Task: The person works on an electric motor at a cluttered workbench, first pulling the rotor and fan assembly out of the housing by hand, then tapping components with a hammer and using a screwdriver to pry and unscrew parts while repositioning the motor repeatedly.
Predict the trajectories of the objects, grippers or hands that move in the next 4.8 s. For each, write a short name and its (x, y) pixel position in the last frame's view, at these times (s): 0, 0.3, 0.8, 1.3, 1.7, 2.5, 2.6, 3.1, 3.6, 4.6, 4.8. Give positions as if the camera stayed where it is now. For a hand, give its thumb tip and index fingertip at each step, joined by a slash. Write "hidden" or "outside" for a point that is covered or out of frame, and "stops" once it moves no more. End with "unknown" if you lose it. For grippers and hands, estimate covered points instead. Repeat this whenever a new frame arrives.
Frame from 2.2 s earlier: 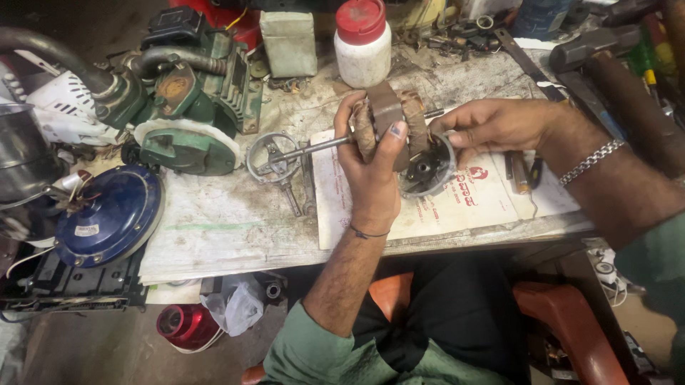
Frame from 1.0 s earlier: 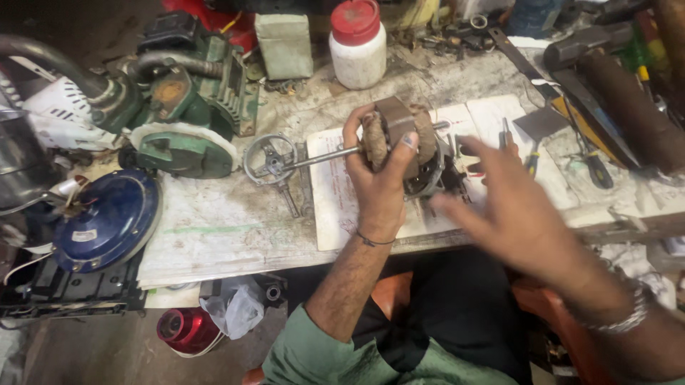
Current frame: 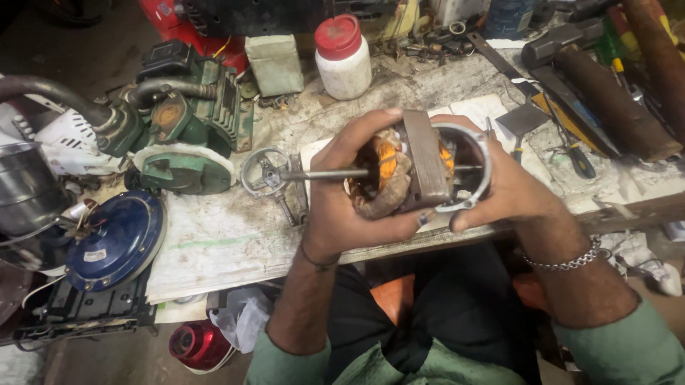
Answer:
motor stator with rotor and shaft: (412, 166) (404, 162) (365, 163) (355, 172) (360, 172) (365, 172) (366, 173) (389, 168) (389, 164) stops
rear motor housing with gearbox: (464, 166) (453, 165) (437, 158) (418, 157) (417, 154) (425, 156) (430, 153) (442, 152) (445, 150) (426, 173) (432, 177)
left hand: (419, 214)/(389, 124) (416, 199)/(390, 119) (371, 183)/(343, 124) (326, 184)/(333, 145) (335, 185)/(336, 147) (356, 178)/(339, 146) (362, 179)/(341, 145) (414, 185)/(365, 140) (416, 185)/(367, 133) (409, 183)/(378, 127) (413, 185)/(388, 126)
right hand: (454, 222)/(427, 125) (438, 215)/(421, 133) (420, 204)/(429, 115) (413, 175)/(417, 113) (427, 152)/(421, 122) (439, 145)/(425, 128) (447, 137)/(433, 125) (459, 140)/(445, 124) (457, 135)/(445, 118) (409, 224)/(408, 128) (404, 214)/(407, 124)

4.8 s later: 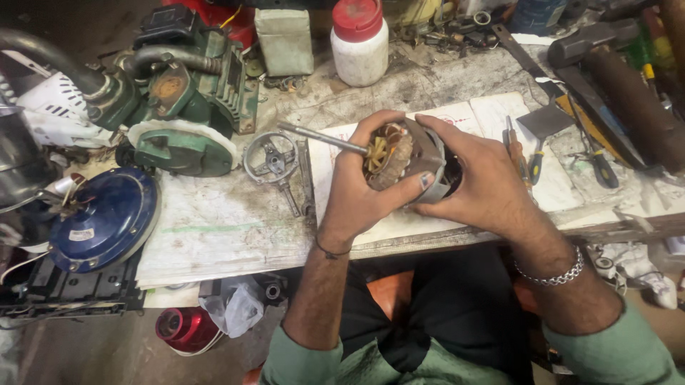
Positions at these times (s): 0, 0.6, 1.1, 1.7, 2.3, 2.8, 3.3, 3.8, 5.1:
motor stator with rotor and shaft: (402, 156) (401, 157) (390, 156) (403, 162) (433, 165) (441, 162) (442, 161) (442, 163) (414, 145)
rear motor housing with gearbox: (442, 173) (441, 176) (416, 186) hidden hidden hidden hidden hidden hidden
left hand: (423, 181)/(401, 117) (423, 190)/(407, 116) (412, 175)/(386, 135) (430, 195)/(396, 137) (457, 195)/(413, 141) (465, 193)/(419, 144) (467, 188)/(424, 137) (469, 207)/(413, 140) (444, 183)/(401, 106)
right hand: (410, 210)/(420, 116) (401, 216)/(421, 113) (418, 210)/(414, 119) (431, 145)/(409, 81) (443, 129)/(438, 121) (384, 49)/(393, 54) (333, 75)/(361, 107) (482, 97)/(444, 85) (440, 91)/(428, 86)

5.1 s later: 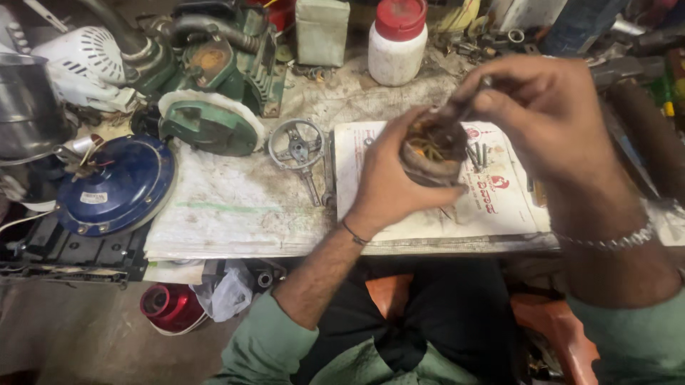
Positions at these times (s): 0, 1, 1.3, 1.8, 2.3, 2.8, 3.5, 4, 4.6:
motor stator with rotor and shaft: (433, 150) (418, 149) (418, 154) (428, 154) (423, 142) (416, 141) stops
spoked motor end cover with side pin: (296, 145) (296, 145) (296, 145) (304, 121) (516, 32) (528, 119) (531, 81) (449, 48) (433, 74)
left hand: (459, 191)/(425, 110) (442, 192)/(399, 116) (444, 193)/(392, 118) (457, 203)/(396, 118) (443, 182)/(391, 107) (440, 183)/(385, 106) (433, 182)/(379, 107) (434, 185)/(380, 110) (436, 186)/(381, 113)
right hand: (473, 99)/(461, 94) (465, 62)/(431, 84) (333, 119)/(339, 111) (311, 105)/(316, 112) outside (553, 93)/(524, 105) (540, 101)/(526, 96) (461, 74)/(470, 21) (485, 69)/(455, 46)

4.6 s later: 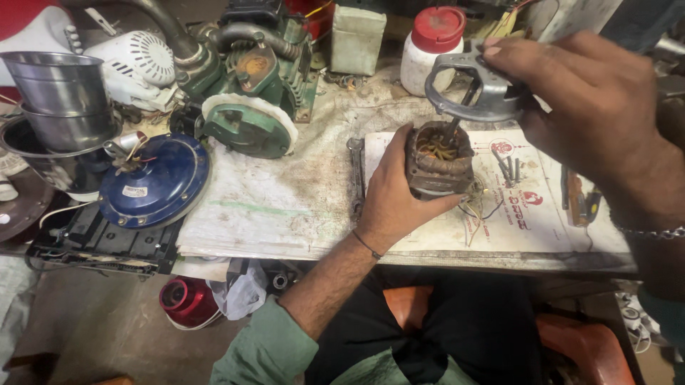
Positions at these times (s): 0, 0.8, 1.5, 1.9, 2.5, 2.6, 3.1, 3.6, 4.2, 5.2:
motor stator with rotor and shaft: (440, 156) (436, 169) (439, 176) (437, 173) (431, 166) (431, 165) (427, 169) (421, 167) (432, 169) (434, 166)
spoked motor end cover with side pin: (474, 88) (442, 140) (443, 151) (443, 148) (437, 139) (437, 139) (433, 143) (428, 142) (433, 143) (435, 147)
flat steel file with blue label: hidden hidden hidden hidden hidden hidden hidden hidden (660, 149) (496, 128)
left hand: (461, 199)/(409, 123) (461, 194)/(405, 121) (465, 202)/(394, 114) (465, 200)/(416, 119) (457, 187)/(412, 121) (456, 184)/(413, 119) (457, 188)/(412, 120) (452, 189)/(403, 123) (457, 193)/(406, 118) (460, 178)/(410, 125)
right hand: (521, 83)/(493, 61) (480, 175)/(484, 69) (459, 189)/(453, 128) (454, 187)/(441, 126) (460, 166)/(435, 120) (457, 166)/(431, 113) (427, 175)/(419, 114) (434, 176)/(442, 93) (644, 171)/(649, 110) (534, 163)/(529, 130)

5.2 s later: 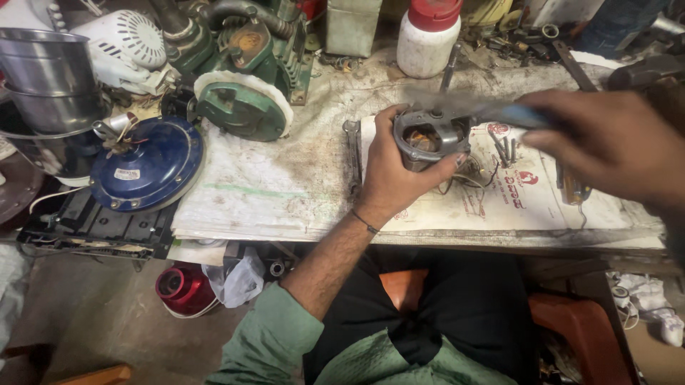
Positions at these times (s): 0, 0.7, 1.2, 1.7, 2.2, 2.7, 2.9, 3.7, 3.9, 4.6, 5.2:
motor stator with rotor and shaft: (430, 150) (428, 149) (429, 153) (427, 150) (430, 152) (432, 150) (434, 149) (428, 129) (414, 116) (414, 133) (405, 144)
rear motor housing with gearbox: hidden hidden hidden hidden hidden hidden hidden (423, 152) (424, 154) (421, 168) (414, 176)
spoked motor end cover with side pin: (431, 130) (433, 134) (434, 137) (429, 132) (434, 135) (434, 133) (436, 131) (426, 104) (410, 96) (411, 109) (398, 127)
flat steel file with blue label: (492, 111) (466, 121) (467, 128) (463, 103) (525, 37) (506, 35) (477, 99) (626, 114) (625, 114) (624, 116) (636, 126)
left hand: (456, 161)/(406, 109) (460, 164)/(414, 111) (458, 169)/(410, 113) (452, 167)/(408, 110) (458, 169)/(409, 111) (460, 168)/(411, 113) (459, 167)/(411, 111) (455, 151)/(398, 104) (436, 134)/(386, 110) (440, 150)/(383, 114) (422, 198)/(379, 119)
right hand: (530, 146)/(525, 113) (516, 136)/(509, 107) (518, 145)/(513, 113) (516, 126)/(519, 94) (534, 104)/(522, 68) (526, 106)/(518, 70) (515, 127)/(505, 88) (627, 130)/(638, 116) (625, 131)/(627, 127) (631, 134)/(638, 125) (513, 168)/(508, 164)

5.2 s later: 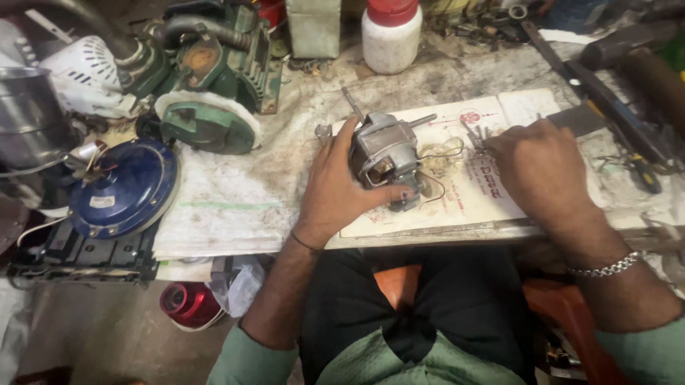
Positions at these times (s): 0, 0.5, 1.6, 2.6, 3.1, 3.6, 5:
rear motor housing with gearbox: (396, 173) (418, 166) (417, 163) (412, 153) (405, 154) (401, 158) (422, 161)
long steel bolt: hidden (495, 111) (411, 170) (397, 174) (390, 171) (387, 173) hidden
left hand: (405, 195)/(355, 119) (419, 163)/(366, 131) (422, 193)/(366, 137) (414, 185)/(368, 144) (407, 184)/(359, 143) (403, 185)/(357, 143) (420, 181)/(373, 120)
right hand: (499, 154)/(494, 150) (509, 129)/(511, 121) (430, 190)/(428, 171) (411, 185)/(409, 168) (403, 187)/(400, 165) (401, 187)/(397, 167) (542, 136)/(544, 119)

